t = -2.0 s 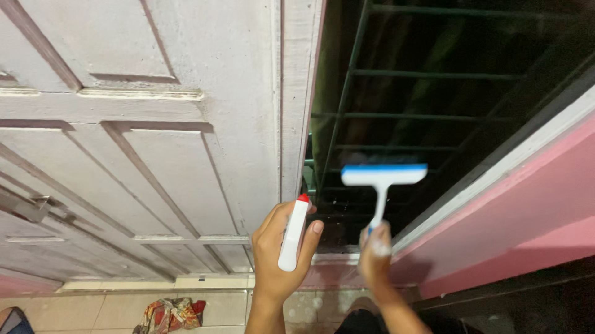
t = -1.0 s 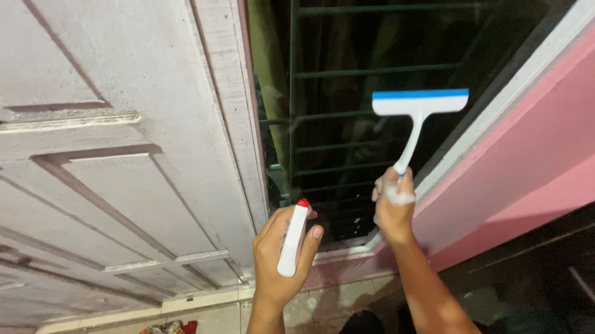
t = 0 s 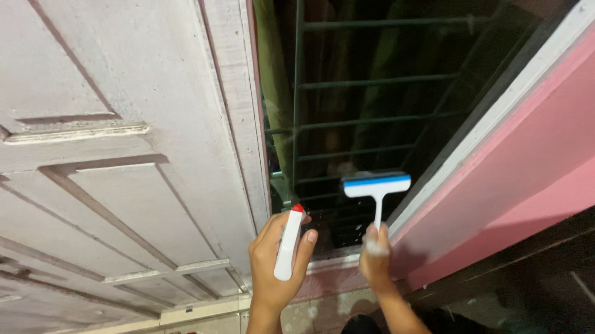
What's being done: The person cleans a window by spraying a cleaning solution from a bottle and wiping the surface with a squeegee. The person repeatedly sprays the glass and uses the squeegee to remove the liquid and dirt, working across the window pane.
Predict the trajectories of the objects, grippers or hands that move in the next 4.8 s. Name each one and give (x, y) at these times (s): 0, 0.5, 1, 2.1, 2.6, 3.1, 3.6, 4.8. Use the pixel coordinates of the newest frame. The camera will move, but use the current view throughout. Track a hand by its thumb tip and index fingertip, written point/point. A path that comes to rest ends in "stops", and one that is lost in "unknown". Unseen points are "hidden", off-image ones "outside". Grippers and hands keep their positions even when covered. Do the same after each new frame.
white spray bottle with red nozzle: (289, 243) (288, 246) (287, 243) (290, 247) (286, 251) (275, 250) (274, 253) (261, 255)
white squeegee with blue blade: (378, 199) (443, 103) (397, 147) (389, 92) (394, 86) (330, 186) outside (328, 84)
left hand: (311, 230)/(303, 213) (311, 233)/(303, 216) (309, 231)/(300, 215) (313, 235)/(303, 219) (308, 238)/(298, 223) (297, 236)/(285, 221) (295, 238)/(284, 222) (283, 239)/(272, 225)
right hand: (376, 223)/(373, 223) (438, 151)/(414, 160) (395, 184)/(378, 190) (388, 141)/(367, 154) (392, 137)/(367, 152) (336, 210)/(328, 220) (365, 50)/(334, 80) (324, 148)/(315, 158)

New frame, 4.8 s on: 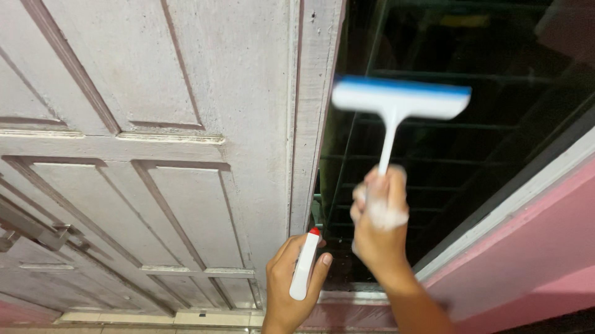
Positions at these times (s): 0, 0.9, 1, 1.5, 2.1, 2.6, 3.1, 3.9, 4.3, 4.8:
white spray bottle with red nozzle: (305, 264) (313, 259) (321, 254) (385, 265) (495, 284) outside (487, 278) (472, 297) (453, 283) (452, 279)
white squeegee with blue blade: (392, 122) (373, 225) (374, 228) (417, 251) (441, 240) (464, 247) (456, 247) outside outside outside
left hand: (327, 253)/(319, 239) (334, 247)/(326, 232) (342, 245)/(335, 230) (409, 242)/(405, 227) (531, 245)/(528, 220) outside (524, 230)/(517, 204) (516, 257)/(507, 221) (493, 244)/(483, 212) (491, 244)/(481, 212)
right hand: (380, 178)/(368, 185) (376, 247)/(367, 251) (379, 251)/(370, 257) (423, 280)/(408, 284) (450, 275)/(426, 280) (462, 281)/(438, 285) (461, 282)/(444, 282) outside outside outside

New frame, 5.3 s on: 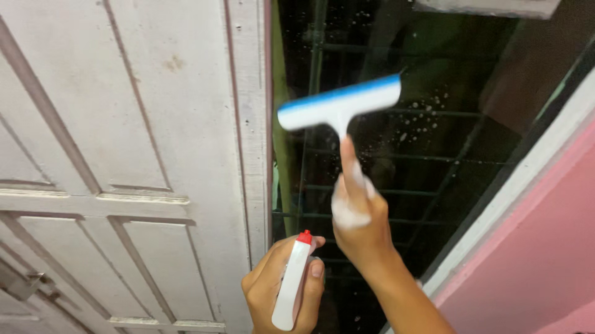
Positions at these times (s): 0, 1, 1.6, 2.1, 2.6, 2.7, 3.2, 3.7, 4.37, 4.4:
white spray bottle with red nozzle: (293, 282) (234, 272) (265, 275) (303, 295) (313, 296) (310, 297) (275, 295) (265, 290) (256, 297) (256, 297)
white squeegee with blue blade: (341, 127) (383, 143) (389, 191) (529, 82) (460, 195) (484, 148) (373, 220) (367, 125) (414, 61) (414, 54)
left hand: (314, 258)/(310, 240) (261, 255)/(258, 235) (287, 259)/(285, 241) (325, 276)/(321, 257) (337, 280)/(332, 261) (333, 279)/(329, 260) (297, 275)/(293, 257) (287, 270)/(283, 253) (279, 276)/(273, 258) (278, 276)/(273, 257)
right hand: (350, 174)/(359, 138) (371, 186)/(389, 161) (390, 220)/(371, 228) (523, 132)/(487, 153) (459, 227)/(432, 235) (476, 193)/(445, 201) (376, 242)/(358, 253) (363, 172)/(347, 185) (412, 105)/(381, 122) (408, 99)/(376, 117)

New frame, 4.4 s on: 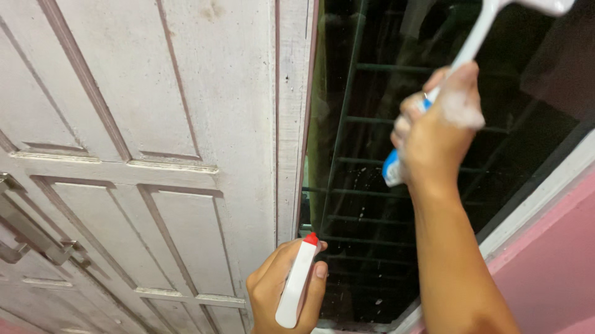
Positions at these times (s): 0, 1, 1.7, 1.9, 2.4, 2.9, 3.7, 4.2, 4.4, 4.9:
white spray bottle with red nozzle: (297, 282) (304, 284) (309, 283) (303, 284) (312, 282) (335, 280) (347, 278) (331, 272) (328, 271) (316, 271)
white squeegee with blue blade: (490, 13) (432, 88) (395, 124) (351, 188) (394, 175) (393, 244) (445, 246) (407, 257) (404, 269) (366, 257)
left hand: (321, 261)/(314, 241) (326, 263)/(321, 244) (330, 265)/(326, 246) (324, 266)/(318, 248) (333, 265)/(329, 247) (356, 265)/(352, 247) (368, 265)/(364, 248) (351, 259)/(347, 244) (346, 259)/(343, 245) (333, 258)/(329, 245)
right hand: (476, 68)/(433, 91) (431, 139)/(405, 161) (393, 173)/(374, 189) (352, 218)/(340, 229) (394, 214)/(376, 229) (398, 265)/(381, 277) (447, 267)/(423, 282) (412, 273)/(391, 286) (410, 288)/(391, 298) (368, 273)/(354, 286)

